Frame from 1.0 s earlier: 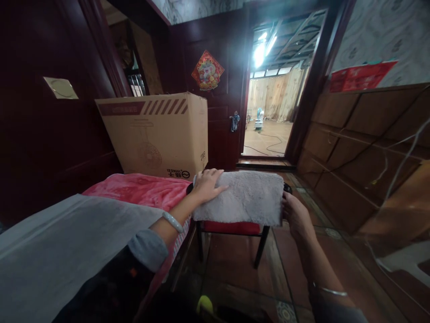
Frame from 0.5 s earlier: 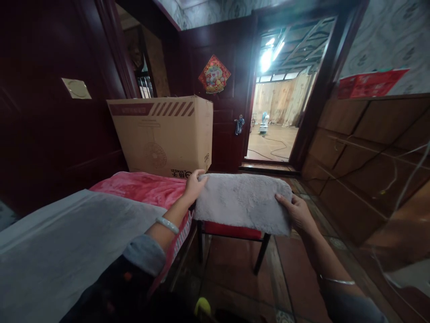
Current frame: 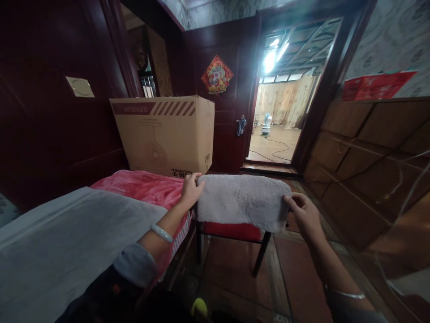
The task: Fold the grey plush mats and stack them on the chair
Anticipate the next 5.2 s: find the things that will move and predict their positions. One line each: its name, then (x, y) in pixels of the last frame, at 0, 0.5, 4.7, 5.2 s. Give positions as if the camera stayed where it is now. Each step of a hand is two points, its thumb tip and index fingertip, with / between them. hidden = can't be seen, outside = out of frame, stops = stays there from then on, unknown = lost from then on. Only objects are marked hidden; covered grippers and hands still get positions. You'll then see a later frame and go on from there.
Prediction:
left hand: (203, 182)/(203, 174) (243, 197)/(234, 178) unknown
right hand: (284, 195)/(285, 197) (244, 190)/(246, 178) unknown

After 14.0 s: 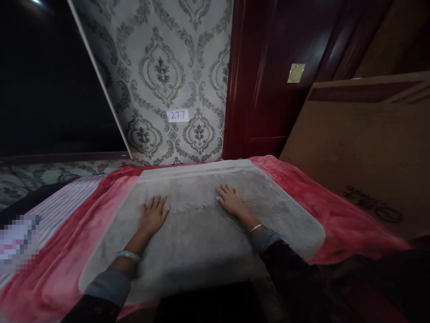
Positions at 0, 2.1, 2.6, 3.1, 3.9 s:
large grey plush mat: (198, 224) (214, 213) (210, 216) (205, 220) (191, 222)
left hand: (166, 208)/(164, 197) (145, 193)/(142, 190) (122, 234)/(122, 221) (127, 239)/(125, 230) unknown

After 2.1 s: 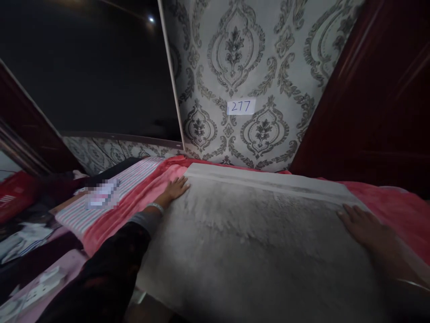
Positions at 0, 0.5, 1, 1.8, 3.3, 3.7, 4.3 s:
large grey plush mat: (259, 238) (254, 247) (248, 256) (227, 237) (272, 266) (275, 263) (254, 251)
left hand: (188, 185)/(187, 179) (161, 220)/(164, 206) (160, 233)/(163, 219) unknown

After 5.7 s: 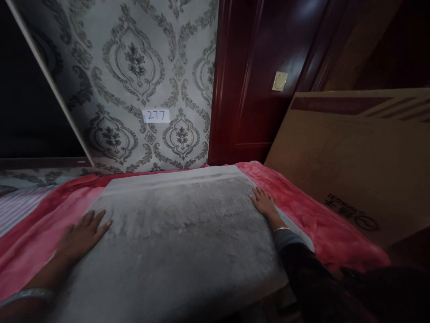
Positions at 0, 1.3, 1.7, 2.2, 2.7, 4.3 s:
large grey plush mat: (181, 238) (186, 236) (189, 239) (197, 235) (198, 229) (205, 240)
left hand: (100, 222)/(104, 212) (122, 195)/(119, 188) (158, 197)/(154, 192) (129, 232)/(127, 221) unknown
right hand: (251, 195)/(253, 189) (235, 180)/(237, 176) (207, 193)/(208, 187) (245, 209)/(246, 200) (268, 230)/(268, 221) (249, 236)/(248, 221)

